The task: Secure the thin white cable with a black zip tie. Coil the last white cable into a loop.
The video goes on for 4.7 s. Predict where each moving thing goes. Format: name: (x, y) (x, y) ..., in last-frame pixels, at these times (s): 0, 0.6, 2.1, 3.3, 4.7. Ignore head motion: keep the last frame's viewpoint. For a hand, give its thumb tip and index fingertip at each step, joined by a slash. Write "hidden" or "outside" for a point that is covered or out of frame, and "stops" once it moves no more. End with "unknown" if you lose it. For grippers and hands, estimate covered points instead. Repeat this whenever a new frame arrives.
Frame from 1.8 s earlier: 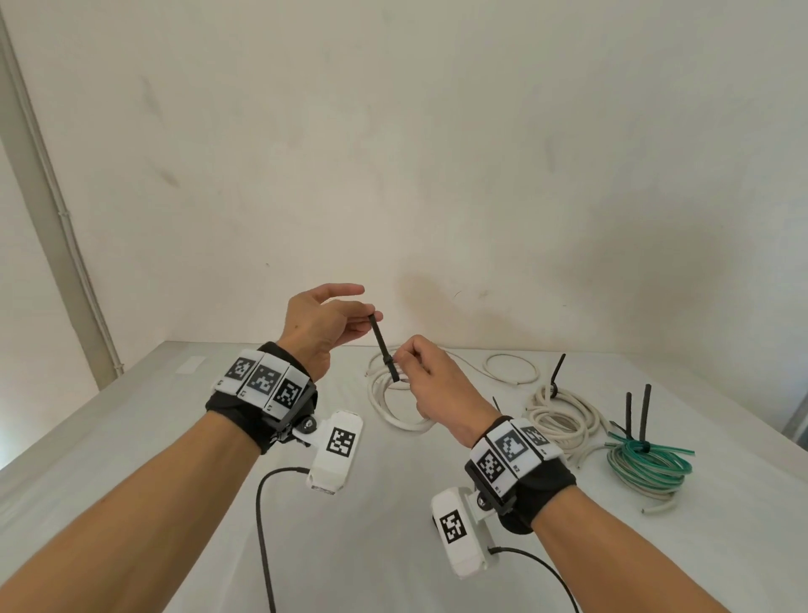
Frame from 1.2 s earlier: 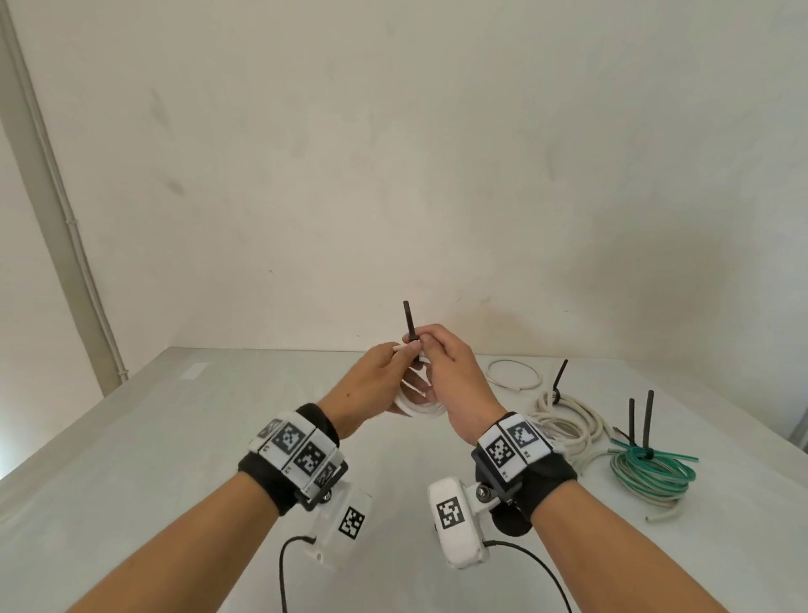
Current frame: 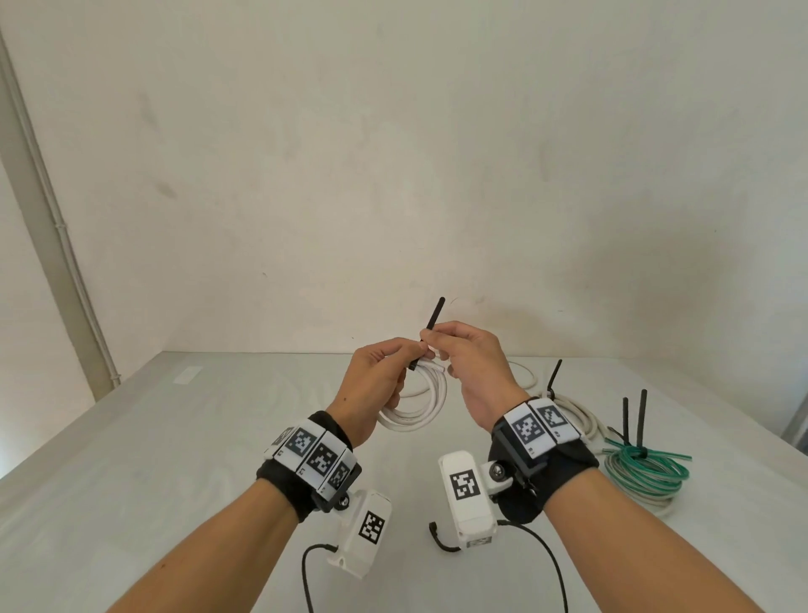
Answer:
thin white cable coil: (415, 396) (422, 395) (476, 408) (497, 417) hidden
black zip tie: (431, 329) (427, 323) (451, 356) (485, 367) hidden
short white cable: (520, 375) (520, 375) (520, 375) (520, 375) (466, 345)
left hand: (419, 344)/(430, 358) (418, 348)/(433, 356) (444, 370)/(455, 383) (479, 384)/(471, 390) (390, 398)/(390, 399)
right hand: (425, 331)/(427, 337) (421, 326)/(425, 329) (458, 387)/(448, 387) (497, 385)/(480, 383) (505, 358)/(498, 368)

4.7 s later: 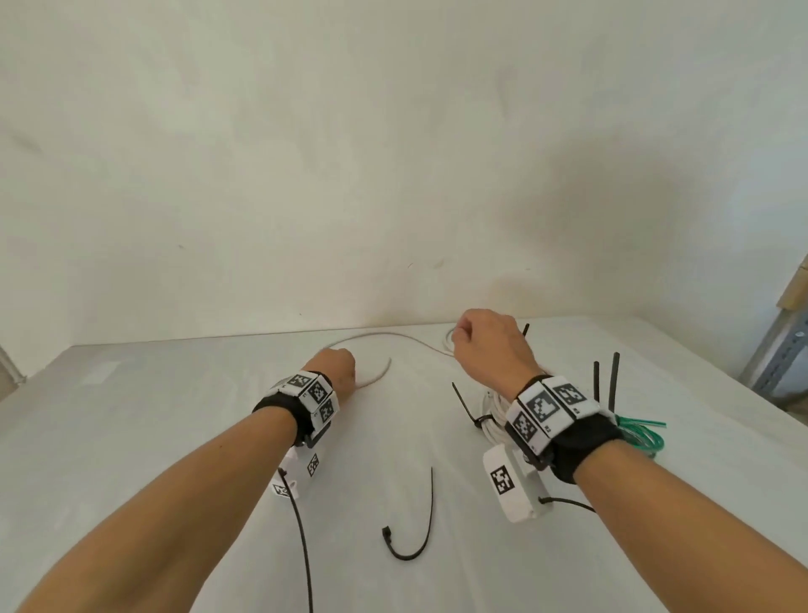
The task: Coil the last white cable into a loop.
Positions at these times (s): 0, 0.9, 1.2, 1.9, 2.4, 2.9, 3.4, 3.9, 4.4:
short white cable: (394, 335) (334, 266) (352, 297) (382, 338) (305, 286) (275, 280) (309, 268) (304, 228) (285, 261)
left hand: (342, 380)/(344, 381) (346, 266)/(325, 316) (341, 304)/(309, 331) (315, 261)/(315, 287) (291, 206)/(297, 196) (234, 204)/(255, 213) (279, 272)/(286, 305) (274, 229)/(239, 256) (244, 137)/(220, 180)
right hand: (464, 330)/(458, 342) (407, 248)/(397, 264) (404, 232)/(374, 228) (332, 261)/(339, 261) (308, 277)/(307, 302) (304, 287)/(295, 300) (304, 263)/(314, 259) (341, 228)/(318, 231) (308, 283)/(285, 279)

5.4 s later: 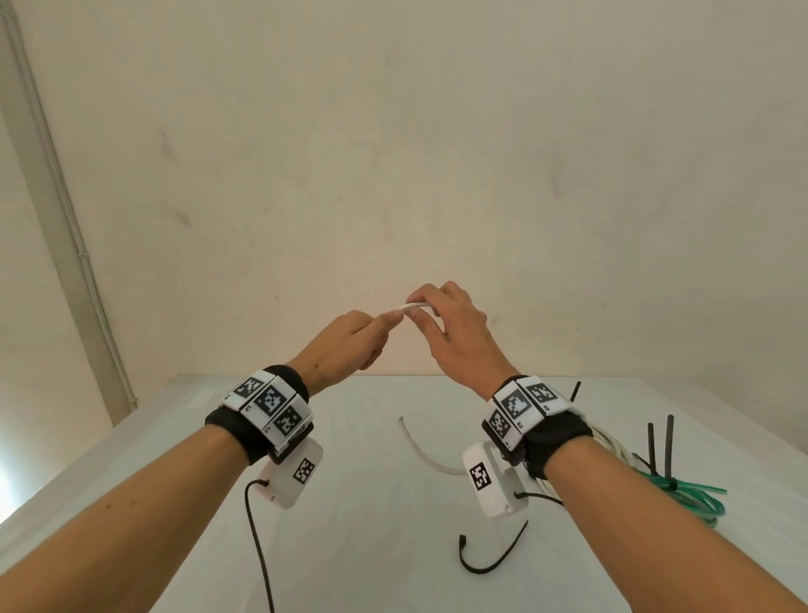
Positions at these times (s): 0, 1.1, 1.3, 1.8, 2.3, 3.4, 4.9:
short white cable: (410, 307) (385, 333) (383, 310) (397, 345) (389, 315) (412, 375) (431, 354)
left hand: (399, 308)/(365, 345) (399, 257)/(406, 293) (404, 290)/(389, 317) (414, 324)/(365, 346) (370, 268)/(348, 305) (404, 287)/(398, 353) (434, 323)/(444, 347)
right hand: (410, 305)/(406, 308) (398, 352)/(386, 344) (412, 346)/(403, 350) (427, 318)/(429, 324) (416, 350)/(409, 355) (395, 326)/(402, 339) (453, 307)/(448, 323)

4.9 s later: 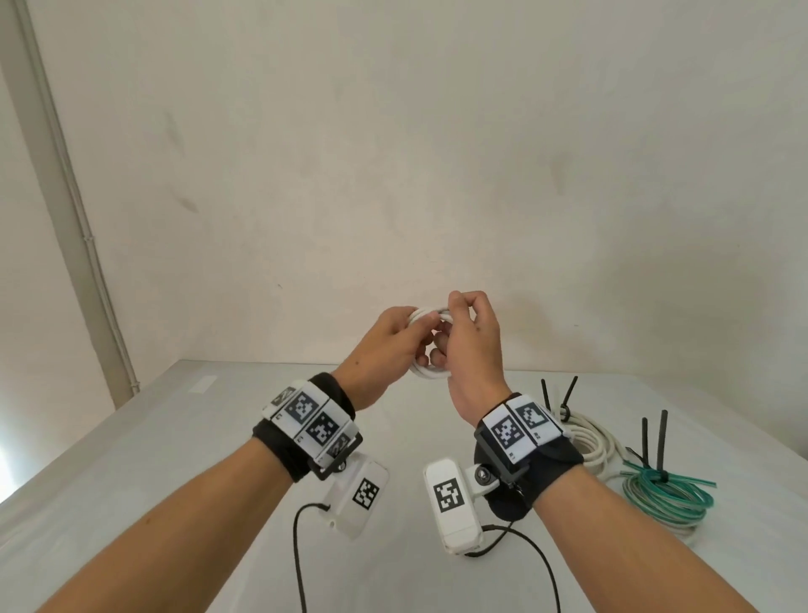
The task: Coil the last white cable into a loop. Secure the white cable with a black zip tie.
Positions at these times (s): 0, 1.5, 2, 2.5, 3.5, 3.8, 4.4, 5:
short white cable: (431, 343) (466, 382) (481, 385) (463, 386) (429, 395) stops
black zip tie: (485, 550) (485, 550) (459, 423) (441, 355) (435, 344) (430, 348) (418, 381) (413, 377)
left hand: (435, 312)/(444, 336) (447, 557)/(463, 539) (434, 438)/(436, 441) (439, 374)/(441, 382) (439, 377)/(431, 374) (428, 332)/(428, 340) (423, 366)/(423, 379) (420, 364)/(418, 370)
right hand: (453, 298)/(448, 313) (474, 345)/(470, 363) (492, 351)/(485, 367) (476, 350)/(469, 371) (438, 354)/(422, 369) (441, 357)/(425, 372) (440, 360)/(424, 381) (436, 354)/(421, 372)

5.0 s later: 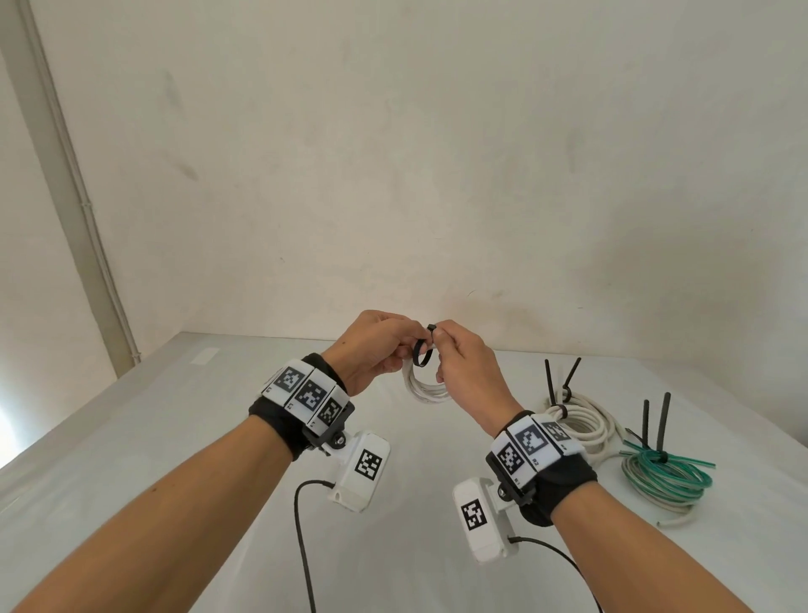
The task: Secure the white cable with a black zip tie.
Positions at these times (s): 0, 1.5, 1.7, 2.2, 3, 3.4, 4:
short white cable: (428, 373) (431, 371) (429, 368) (423, 359) (430, 387) (446, 374) (489, 409)
black zip tie: (423, 348) (430, 319) (432, 313) (439, 297) (440, 321) (446, 336) (482, 373)
left hand: (426, 339)/(424, 344) (438, 316)/(445, 343) (437, 319)/(453, 326) (442, 315)/(450, 331) (445, 349)/(455, 358) (443, 348)/(456, 346) (476, 393)/(484, 384)
right hand: (442, 329)/(427, 347) (445, 326)/(431, 338) (446, 329)/(440, 334) (434, 287)/(423, 297) (437, 310)/(427, 323) (462, 356)/(452, 357) (501, 395)/(493, 384)

